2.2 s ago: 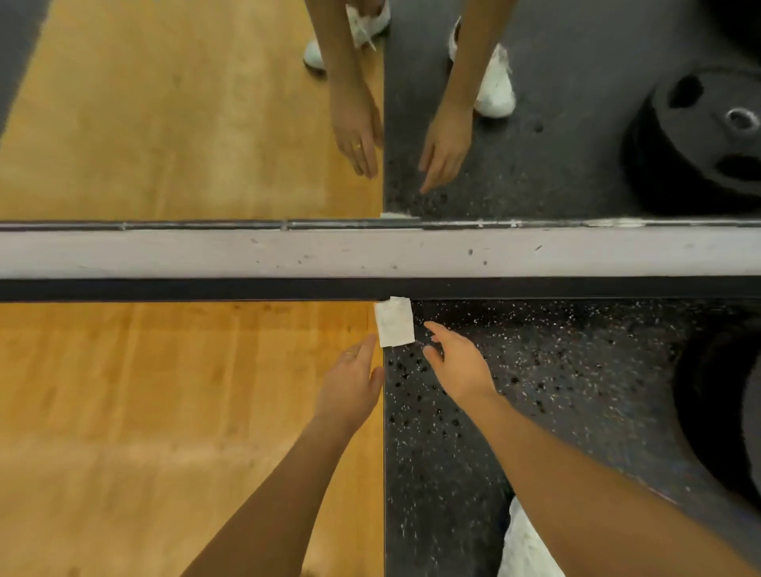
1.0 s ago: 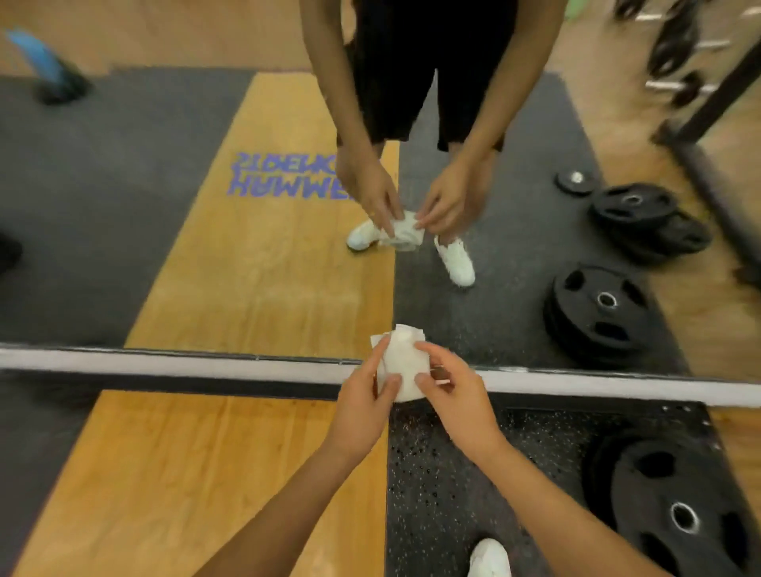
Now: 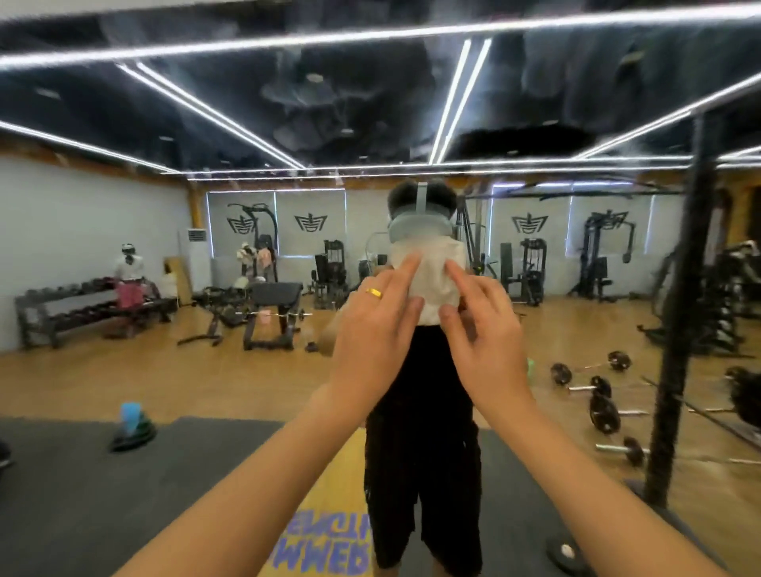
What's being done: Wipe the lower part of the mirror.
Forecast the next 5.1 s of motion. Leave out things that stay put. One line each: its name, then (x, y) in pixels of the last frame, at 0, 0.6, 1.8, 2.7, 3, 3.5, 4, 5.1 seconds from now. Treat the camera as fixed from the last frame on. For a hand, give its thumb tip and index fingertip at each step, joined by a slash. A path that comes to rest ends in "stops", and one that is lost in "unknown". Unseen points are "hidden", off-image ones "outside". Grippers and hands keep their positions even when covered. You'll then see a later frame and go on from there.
folded white tissue: (429, 276) (445, 193) (364, 166) (400, 155) (412, 149) (437, 158) (422, 168) (348, 181)
left hand: (413, 297)/(407, 250) (427, 208)/(424, 150) (392, 192)/(376, 143) (408, 190)/(412, 141) (433, 181)/(434, 134) (454, 190)/(459, 145) (422, 208)/(440, 166) (348, 219)/(357, 174)
right hand: (450, 306)/(452, 263) (478, 221)/(492, 186) (489, 244)/(506, 202) (488, 243)/(505, 202) (486, 244)/(504, 203) (490, 241)/(505, 202) (491, 244)/(509, 199) (406, 262)/(426, 212)

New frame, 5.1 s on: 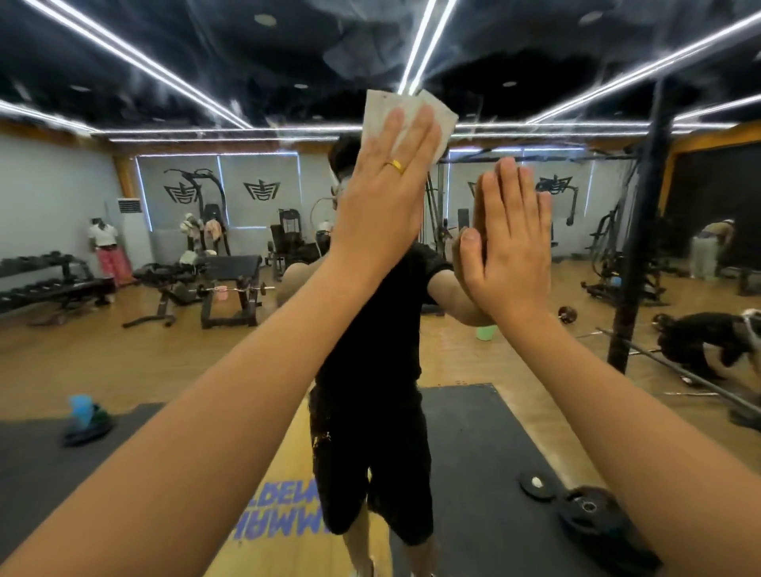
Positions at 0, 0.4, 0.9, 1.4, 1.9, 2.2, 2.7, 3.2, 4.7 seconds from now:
folded white tissue: (408, 131) (366, 106) (415, 125) (396, 202) (373, 130) (289, 98) (363, 99) (327, 118) (216, 107)
left hand: (410, 176)/(427, 121) (381, 146)/(383, 92) (421, 166)/(431, 112) (389, 250)/(410, 204) (370, 177)/(386, 119) (314, 133)/(308, 72) (357, 149)/(374, 96) (339, 158)/(340, 100) (238, 156)/(229, 86)
right hand: (476, 225)/(501, 167) (474, 226)/(501, 170) (475, 222)/(500, 168) (476, 224)/(502, 170) (430, 215)/(452, 153) (398, 217)/(412, 155) (400, 218)/(415, 159) (400, 218)/(416, 159) (290, 219)/(293, 157)

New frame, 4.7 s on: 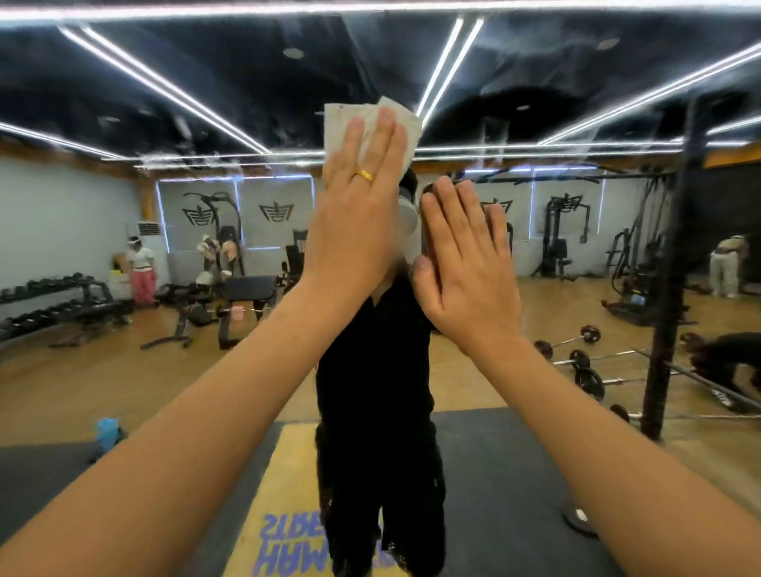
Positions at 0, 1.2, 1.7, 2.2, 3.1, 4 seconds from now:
folded white tissue: (370, 142) (350, 139) (251, 192) (279, 130) (229, 131) (132, 169)
left hand: (383, 189)/(385, 122) (351, 186)/(362, 125) (268, 225)/(260, 170) (296, 172)/(298, 110) (253, 168)/(242, 104) (153, 208)/(141, 148)
right hand: (426, 252)/(438, 190) (428, 251)/(442, 190) (381, 257)/(389, 189) (340, 252)/(353, 186) (335, 252)/(348, 186) (301, 253)/(311, 184)

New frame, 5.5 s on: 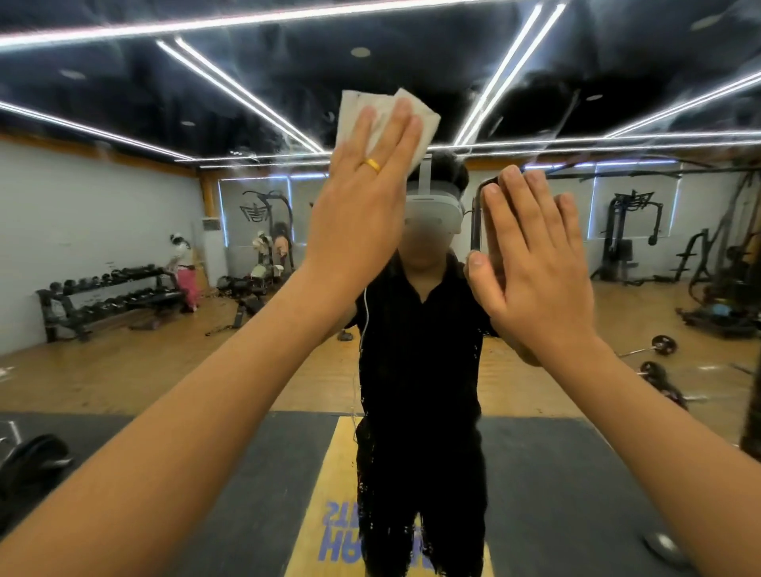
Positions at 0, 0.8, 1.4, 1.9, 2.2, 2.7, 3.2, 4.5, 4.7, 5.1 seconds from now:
folded white tissue: (385, 132) (295, 140) (260, 150) (296, 151) (292, 151) (294, 137) (462, 136) (393, 90) (287, 124) (347, 210)
left hand: (396, 178)/(406, 117) (306, 179)/(300, 116) (283, 186)/(272, 122) (304, 203)/(298, 134) (262, 249)/(232, 191) (265, 264)/(243, 210) stops
right hand: (481, 246)/(505, 180) (477, 249)/(501, 179) (379, 262)/(390, 197) (355, 230)/(355, 164) (291, 193)/(302, 150) (286, 172)/(293, 116) (440, 160)/(470, 106) (369, 125)/(383, 65) (301, 175)/(275, 117) (366, 251)/(342, 196)

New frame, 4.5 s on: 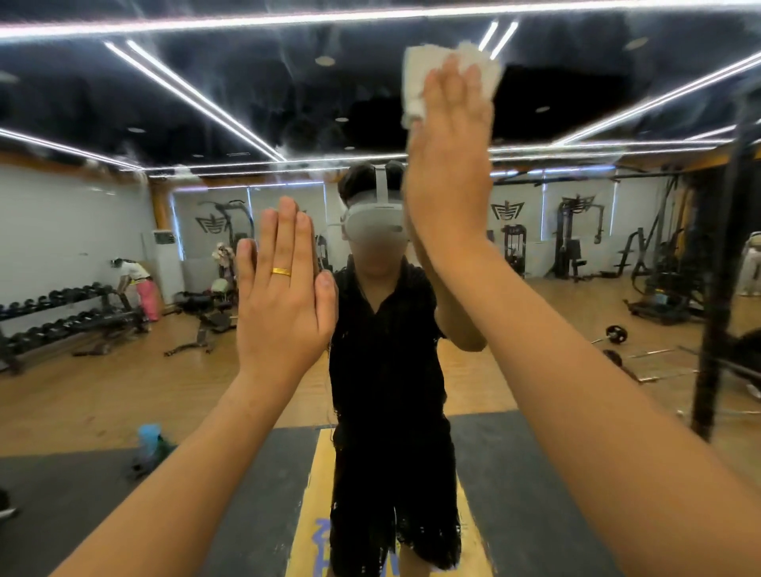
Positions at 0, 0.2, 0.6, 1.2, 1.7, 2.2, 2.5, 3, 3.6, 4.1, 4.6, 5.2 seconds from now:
folded white tissue: (453, 89) (338, 123) (399, 209) (626, 225) (611, 194) (571, 168) (382, 112) (316, 129) (275, 164) (292, 151) (377, 166) (351, 114)
left hand: (318, 272)/(293, 212) (315, 269)/(291, 212) (316, 272)/(292, 212) (316, 274)/(293, 214) (320, 271)/(296, 213) (250, 307)/(207, 252) (246, 313)/(205, 259) (248, 311)/(207, 258) (246, 312)/(207, 260) (202, 319)/(181, 262) stops
right hand: (428, 124)/(441, 66) (348, 174)/(327, 115) (414, 249)/(398, 194) (591, 241)/(629, 201) (567, 212)/(621, 171) (534, 183)/(573, 141) (359, 142)/(374, 89) (311, 176)/(309, 119) (293, 206)/(265, 150) (290, 191)/(285, 134) (352, 190)/(386, 140) (326, 137)/(345, 87)

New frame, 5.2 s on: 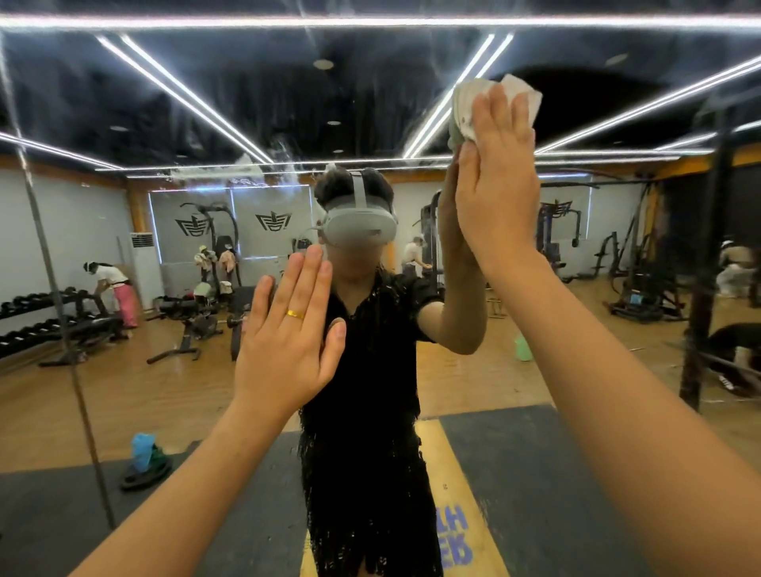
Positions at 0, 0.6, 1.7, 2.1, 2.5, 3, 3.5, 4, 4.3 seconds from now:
folded white tissue: (498, 118) (479, 137) (362, 124) (349, 117) (365, 151) (367, 175) (373, 104) (462, 137) (477, 225)
left hand: (335, 315)/(318, 258) (335, 315)/(318, 259) (336, 314)/(318, 259) (335, 312)/(316, 256) (298, 317)/(274, 261) (293, 324)/(270, 269) stops
right hand: (474, 138)/(489, 92) (460, 163)/(475, 114) (375, 159)/(360, 100) (370, 159)/(355, 89) (364, 191)/(358, 133) (368, 215)/(360, 160) (376, 153)/(369, 84) (443, 172)/(462, 120) (450, 247)/(478, 205)

